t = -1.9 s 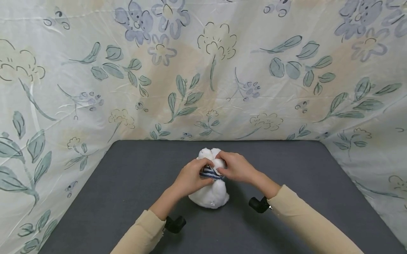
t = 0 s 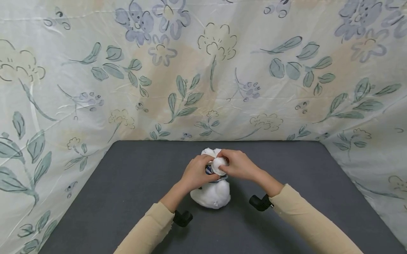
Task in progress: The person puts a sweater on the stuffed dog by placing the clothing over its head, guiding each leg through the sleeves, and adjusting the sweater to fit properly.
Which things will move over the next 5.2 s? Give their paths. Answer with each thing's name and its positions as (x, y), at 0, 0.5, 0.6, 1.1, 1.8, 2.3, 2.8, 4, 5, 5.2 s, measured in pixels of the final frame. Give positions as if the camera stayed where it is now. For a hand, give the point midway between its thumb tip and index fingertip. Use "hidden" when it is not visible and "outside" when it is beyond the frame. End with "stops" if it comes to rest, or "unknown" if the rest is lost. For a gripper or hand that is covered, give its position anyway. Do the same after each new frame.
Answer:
blue and white striped sweater: (212, 174) (213, 175) (213, 175) (213, 175) (210, 172) (211, 169) (216, 174) (213, 171) (210, 166) (209, 166)
left hand: (220, 170) (218, 173) (217, 173) (216, 172) (199, 179) (199, 171) (216, 172) (216, 172) (205, 170) (204, 170)
right hand: (219, 165) (219, 166) (218, 166) (218, 167) (225, 168) (227, 171) (234, 183) (223, 176) (219, 177) (218, 179)

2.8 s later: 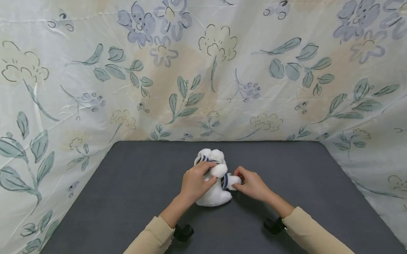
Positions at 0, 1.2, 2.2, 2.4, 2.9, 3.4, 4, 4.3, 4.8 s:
blue and white striped sweater: (216, 174) (214, 171) (211, 166) (210, 166) (208, 168) (211, 168) (213, 170) stops
left hand: (217, 172) (217, 172) (206, 169) (205, 169) (208, 171) (209, 172) (210, 173) (211, 173) (209, 176)
right hand: (235, 182) (224, 176) (220, 176) (219, 178) (215, 178) (212, 174) (216, 178) stops

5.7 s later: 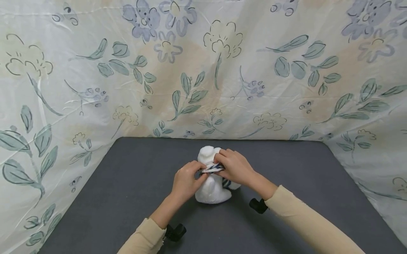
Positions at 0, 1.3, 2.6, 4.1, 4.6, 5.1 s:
left hand: (209, 173) (208, 173) (209, 163) (203, 160) stops
right hand: (218, 170) (216, 169) (216, 169) (213, 175) (206, 166) (205, 167)

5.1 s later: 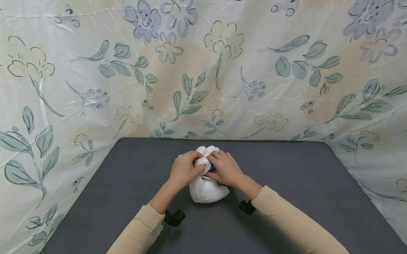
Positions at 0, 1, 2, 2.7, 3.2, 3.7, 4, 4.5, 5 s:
white stuffed dog: (207, 179) (207, 179) (206, 178) (202, 175) (201, 176) (215, 172) (218, 171) (218, 166) (214, 168)
blue and white striped sweater: (211, 168) (210, 168) (209, 168) (202, 167) (202, 168) (212, 166) (215, 168) (215, 172) (216, 176)
left hand: (204, 162) (204, 164) (203, 164) (195, 165) (194, 163) (202, 164) (203, 167) (200, 155) (211, 149)
right hand: (206, 168) (203, 169) (204, 167) (221, 168) (217, 178) (223, 169) (225, 169) (225, 167) (222, 169)

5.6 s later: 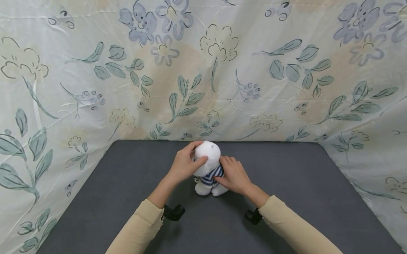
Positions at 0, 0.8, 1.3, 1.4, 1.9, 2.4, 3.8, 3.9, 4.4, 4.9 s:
blue and white striped sweater: (212, 175) (214, 175) (214, 175) (214, 174) (215, 174) (215, 174) (211, 178) (210, 178) (207, 181) (210, 185)
left hand: (207, 150) (210, 152) (208, 153) (208, 152) (207, 152) (207, 153) (194, 145) (194, 147) (199, 150) (207, 155)
right hand: (217, 169) (226, 164) (228, 170) (230, 172) (232, 174) (229, 164) (216, 165) (214, 166) (215, 164) (219, 159)

